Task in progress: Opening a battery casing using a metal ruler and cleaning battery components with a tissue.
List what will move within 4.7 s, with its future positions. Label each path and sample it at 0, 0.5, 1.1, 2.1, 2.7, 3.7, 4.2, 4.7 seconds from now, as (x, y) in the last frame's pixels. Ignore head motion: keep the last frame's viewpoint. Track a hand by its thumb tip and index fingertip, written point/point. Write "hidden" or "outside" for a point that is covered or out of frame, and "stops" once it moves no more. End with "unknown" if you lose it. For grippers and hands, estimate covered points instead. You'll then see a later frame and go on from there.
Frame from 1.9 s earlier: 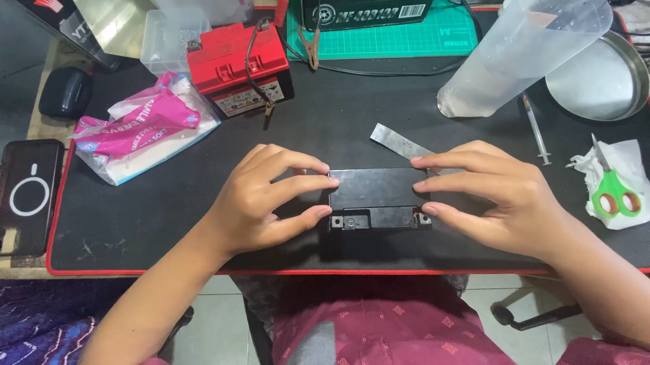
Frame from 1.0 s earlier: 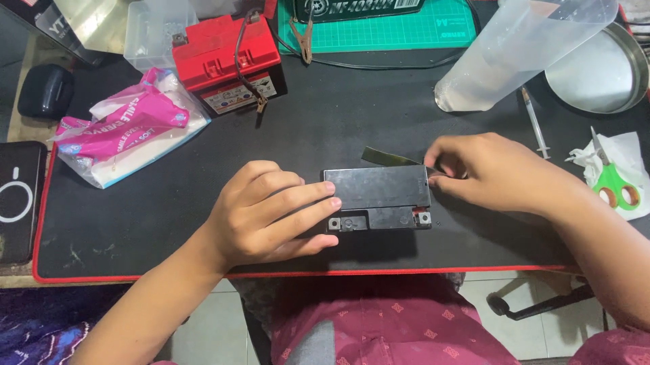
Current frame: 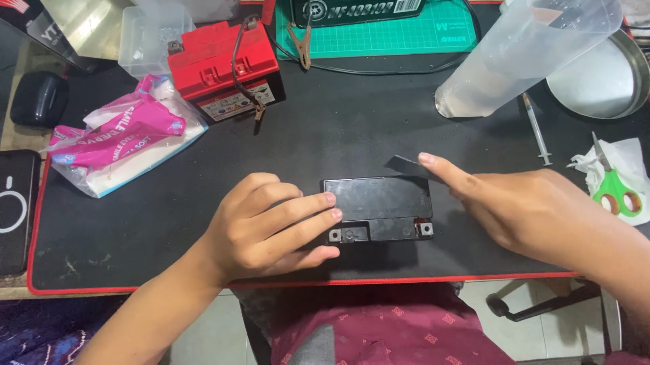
steel ruler: (493, 193) (441, 192) (435, 189) (454, 201) (440, 194) (490, 218) (490, 210) (502, 185)
left hand: (340, 247)/(335, 216) (346, 256)/(335, 218) (349, 254)/(335, 218) (343, 258)/(333, 217) (347, 261)/(332, 216) (349, 264)/(343, 219) stops
right hand: (479, 202)/(430, 165) (452, 196)/(374, 173) (447, 193)/(366, 175) (442, 228)/(386, 198) (455, 216)/(395, 176) (510, 220)/(428, 200) (505, 219)/(430, 189) (514, 196)/(447, 162)

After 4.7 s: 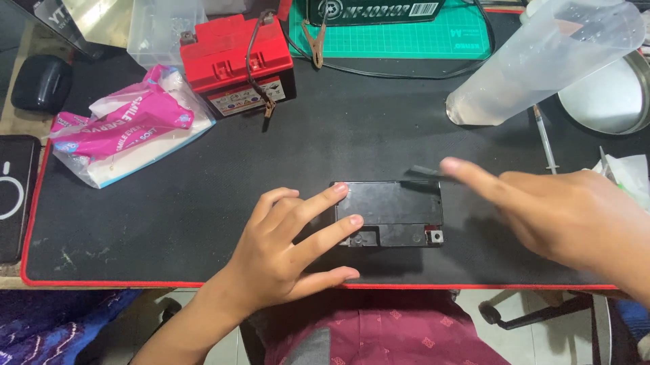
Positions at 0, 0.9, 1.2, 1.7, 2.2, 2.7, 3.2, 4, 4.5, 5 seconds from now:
steel ruler: (513, 195) (502, 219) (520, 233) (494, 307) (560, 282) (525, 287) (522, 287) (469, 257) (454, 251) (473, 259)
left hand: (358, 270)/(355, 222) (359, 269)/(356, 221) (368, 282)/(364, 227) (394, 288)/(394, 279) (371, 263)/(353, 226) (366, 260)/(354, 224) (364, 258)/(351, 223) (364, 260)/(351, 223) (364, 259)/(352, 222) (356, 260)/(341, 227)
right hand: (523, 206)/(458, 169) (514, 219)/(439, 197) (508, 247)/(482, 225) outside/(450, 312) (591, 323)/(531, 277) (559, 311)/(525, 258) (554, 320)/(526, 265) (493, 279)/(471, 245) (482, 281)/(454, 244) (527, 303)/(506, 264)

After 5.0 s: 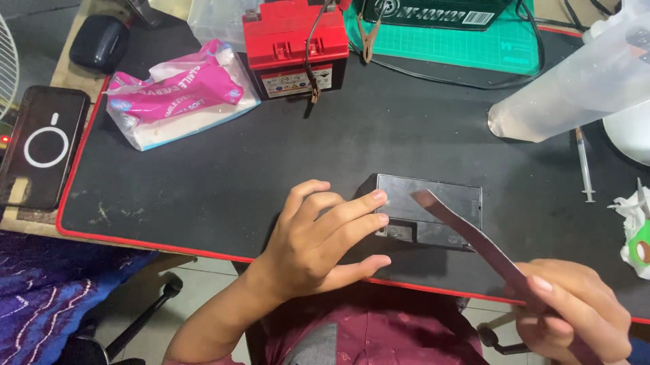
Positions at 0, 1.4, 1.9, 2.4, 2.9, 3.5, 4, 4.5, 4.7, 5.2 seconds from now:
steel ruler: (506, 269) (474, 277) (548, 266) (556, 268) (573, 279) (573, 295) (605, 281) outside (593, 275) (491, 168)
right hand: (559, 318)/(540, 278) (521, 319)/(494, 277) (585, 317)/(587, 286) (621, 322)/(592, 281) (624, 331)/(618, 287) (623, 350)/(589, 312) (624, 340)/(610, 339) (649, 341)/outside (579, 299)/(599, 239) (495, 190)/(474, 160)

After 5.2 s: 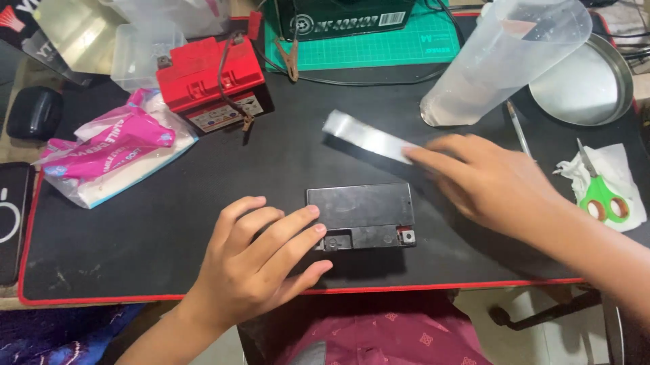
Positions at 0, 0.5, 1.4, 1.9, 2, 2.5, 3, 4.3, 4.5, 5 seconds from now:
steel ruler: (427, 160) (394, 170) stops
black battery: (361, 217) (361, 217) (361, 217) (361, 217) (361, 217) (361, 217) (361, 217) (361, 217) (361, 217) (434, 233)
red battery: (215, 81) (215, 81) (215, 81) (215, 81) (217, 86) (202, 100) (199, 233) (207, 305) (230, 346) (289, 327)
small alligator clip on black wire: (247, 120) (247, 120) (247, 120) (247, 120) (247, 120) (254, 147) (269, 262) (196, 134) stops
copper alligator clamp with cable: (288, 59) (288, 59) (288, 59) (288, 59) (288, 59) (282, 65) (285, 145) (290, 73) stops
left hand: (331, 257)/(318, 230) (331, 257)/(322, 228) (318, 278)/(318, 218) (224, 125)/(199, 37) (227, 125)/(209, 56) (211, 131)/(179, 85) (217, 263)/(158, 233) (205, 351)/(167, 310) (192, 337)/(192, 338) (268, 347)/(268, 322)
right hand: (438, 179)/(411, 155) (421, 166)/(391, 158) (378, 276)/(368, 194) (363, 261)/(343, 186) (362, 261)/(343, 187) (362, 262)/(338, 188) (349, 264)/(327, 187) (269, 51)/(260, 24) (296, 223)/(292, 149) (456, 276)/(442, 217)

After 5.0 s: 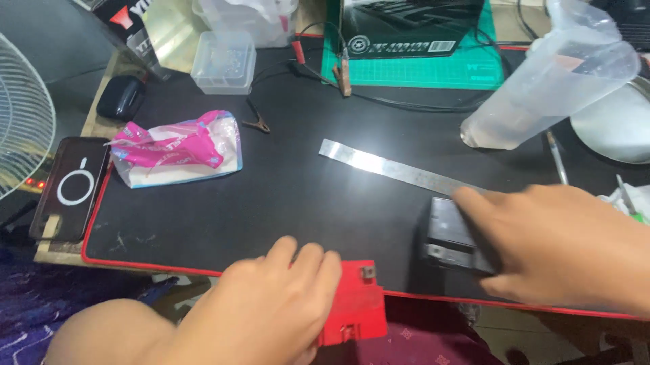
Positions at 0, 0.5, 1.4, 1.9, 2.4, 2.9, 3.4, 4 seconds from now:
black battery: (469, 237) (571, 283) (363, 64) (310, 90) stops
red battery: (325, 302) (414, 201) (386, 207) stops
copper alligator clamp with cable: (343, 77) (343, 77) hidden hidden hidden (344, 51) (358, 57) hidden
left hand: (303, 318)/(310, 292) (390, 231)/(391, 190) (263, 122)/(268, 95) (279, 132)/(256, 69) (252, 127)/(249, 100) (259, 95)/(234, 112) (250, 103)/(231, 114) (273, 128)/(246, 118)
right hand: (488, 281)/(479, 222) (566, 322)/(564, 251) (388, 100)/(378, 50) (317, 115)/(299, 71) (306, 103)/(271, 39) (343, 66)/(358, 76) (353, 55)/(392, 41) (301, 116)/(281, 46)

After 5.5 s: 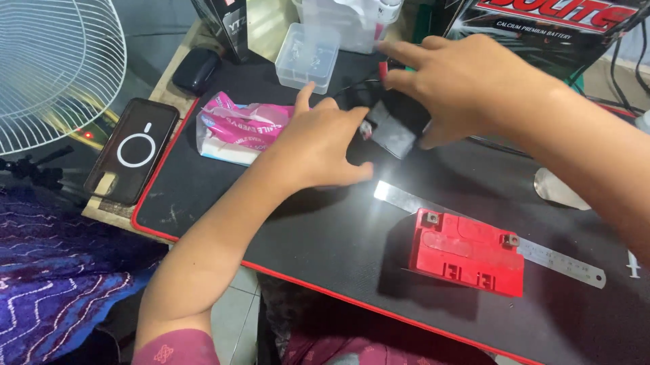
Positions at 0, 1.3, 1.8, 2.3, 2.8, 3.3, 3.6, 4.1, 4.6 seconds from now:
pink tissue pack: (254, 130) (306, 163) (346, 154) (328, 161) (244, 104) (211, 90) (220, 109) (229, 109) (229, 109)
copper alligator clamp with cable: hidden (463, 88) (463, 88) (463, 88) (463, 88) (463, 88) (463, 88) (463, 88) (447, 84)
left hand: (374, 169)/(357, 132) (256, 165)/(288, 152) (285, 170)/(309, 144) (285, 167)/(291, 152) (214, 121)/(203, 101) (192, 98)/(167, 85) (213, 114)/(182, 113) (342, 161)/(322, 77) (373, 156)/(367, 86)
right hand: (422, 136)/(388, 91) (330, 207)/(316, 109) (373, 159)/(380, 136) (352, 175)/(348, 128) (391, 159)/(392, 95) (401, 149)/(400, 90) (402, 146)/(400, 91) (454, 132)/(428, 74) (440, 97)/(446, 78)

